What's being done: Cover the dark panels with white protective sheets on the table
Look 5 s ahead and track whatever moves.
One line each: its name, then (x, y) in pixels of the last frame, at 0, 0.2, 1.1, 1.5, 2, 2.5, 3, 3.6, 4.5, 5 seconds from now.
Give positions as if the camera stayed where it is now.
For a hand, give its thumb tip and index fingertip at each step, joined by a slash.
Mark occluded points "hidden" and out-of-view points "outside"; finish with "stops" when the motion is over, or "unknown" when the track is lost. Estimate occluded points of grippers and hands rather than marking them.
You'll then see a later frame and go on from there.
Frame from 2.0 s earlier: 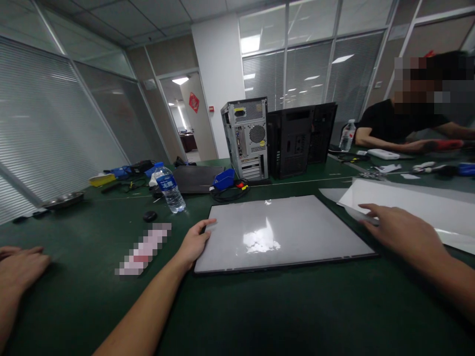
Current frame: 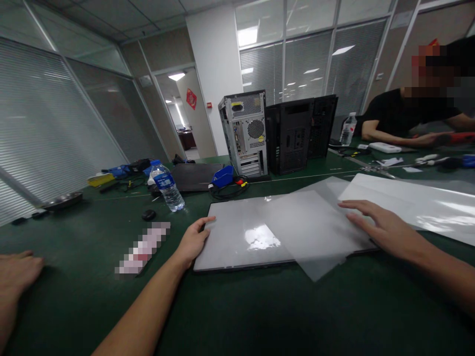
frosted translucent sheet: (327, 225) (311, 226) (275, 227) (272, 228) (271, 229) (274, 231) (274, 231) (274, 231) (274, 231) hidden
glossy clear film sheet: (419, 206) (419, 206) (419, 206) (419, 206) (419, 206) (430, 209) (340, 214) (311, 228) (288, 229) (277, 229)
right hand: (350, 216)/(340, 207) (341, 226)/(342, 215) (337, 234)/(328, 222) (334, 239)/(323, 226) (339, 235)/(329, 222) (363, 214)/(372, 208) (347, 219)/(333, 211) (339, 229)/(331, 217) (339, 229)/(329, 219) (337, 237)/(325, 226)

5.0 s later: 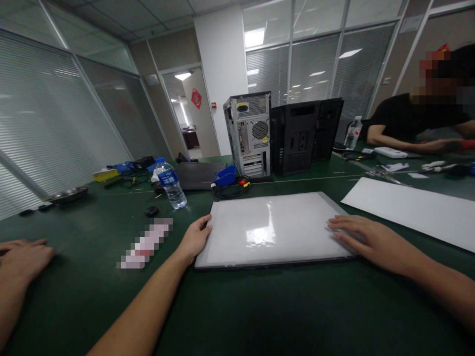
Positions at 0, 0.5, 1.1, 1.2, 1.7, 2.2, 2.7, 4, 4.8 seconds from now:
opaque white sheet: (419, 209) (419, 209) (419, 209) (419, 209) (429, 213) (372, 221) (291, 225) (274, 229) (272, 229)
right hand: (339, 240)/(328, 228) (337, 245)/(325, 237) (339, 245)/(328, 239) (340, 241)/(329, 235) (383, 215)/(394, 208) (361, 222)/(347, 217) (346, 226)/(335, 207) (341, 237)/(330, 221) (340, 240)/(327, 220)

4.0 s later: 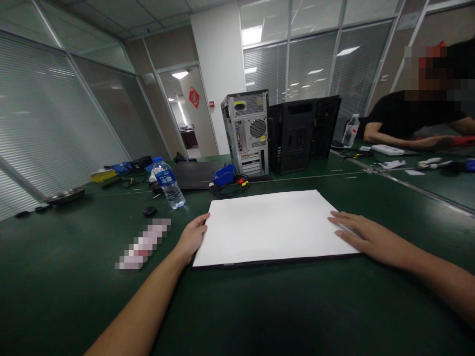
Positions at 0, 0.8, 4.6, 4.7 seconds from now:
opaque white sheet: (271, 227) (269, 228) (419, 198) (416, 197)
right hand: (339, 235)/(328, 219) (338, 237)/(325, 217) (385, 209)/(398, 203) (388, 209)/(396, 202)

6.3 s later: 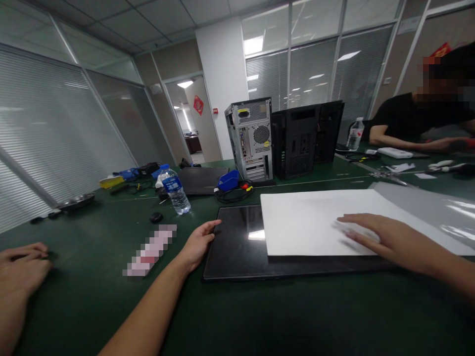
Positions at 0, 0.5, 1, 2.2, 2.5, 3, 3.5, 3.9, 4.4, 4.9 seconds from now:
glossy clear film sheet: (434, 210) (434, 210) (434, 210) (439, 219) (377, 230) (336, 232) (306, 235) (299, 236) (289, 239) (287, 241)
opaque white sheet: (334, 223) (287, 235) (284, 236) (287, 240) stops
right hand: (355, 237)/(341, 223) (349, 247)/(336, 238) (345, 249)/(331, 241) (380, 216)/(375, 205) (348, 238)/(334, 232) (359, 226)/(351, 220) (360, 227)/(352, 220) (358, 230)/(352, 220) (353, 242)/(341, 227) (352, 244)/(336, 228)

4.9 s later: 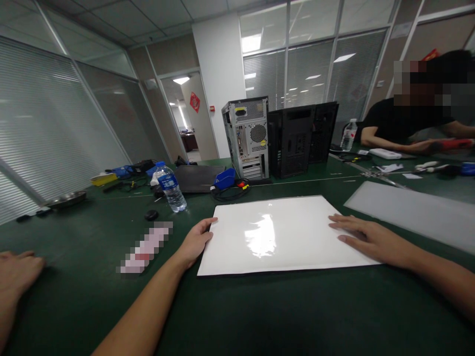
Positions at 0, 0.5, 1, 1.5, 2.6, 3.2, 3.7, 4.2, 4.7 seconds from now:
frosted translucent sheet: (420, 213) (420, 213) (420, 213) (357, 218) (302, 231) (284, 232) (277, 234) stops
right hand: (343, 239)/(329, 224) (358, 221)/(355, 210) (375, 220)/(382, 218) (347, 219)/(340, 219) (340, 229)/(336, 221) (335, 237)/(327, 228) (329, 247)/(319, 230) (351, 221)/(348, 210) (383, 215)/(390, 210)

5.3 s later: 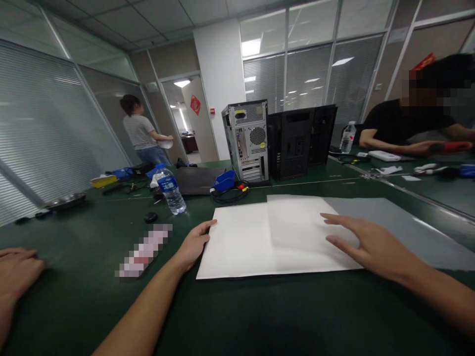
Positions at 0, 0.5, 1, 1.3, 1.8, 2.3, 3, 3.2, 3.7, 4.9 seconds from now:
glossy clear film sheet with edge tabs: (356, 230) (324, 236) (296, 243) (290, 244) (284, 242) (282, 240) (281, 237) (281, 237) (281, 236) (280, 244)
left hand: (212, 239)/(219, 221) (212, 239)/(218, 221) (212, 238)/(218, 221) (214, 238)/(219, 221) (215, 236)/(218, 220) (214, 236)/(218, 221) (215, 232)/(216, 219) (214, 230)/(214, 217) (213, 227)/(213, 217) (213, 223)/(216, 222)
right hand: (334, 237)/(327, 215) (354, 223)/(358, 218) (352, 220)/(351, 208) (350, 229)/(345, 223) (339, 238)/(334, 221) stops

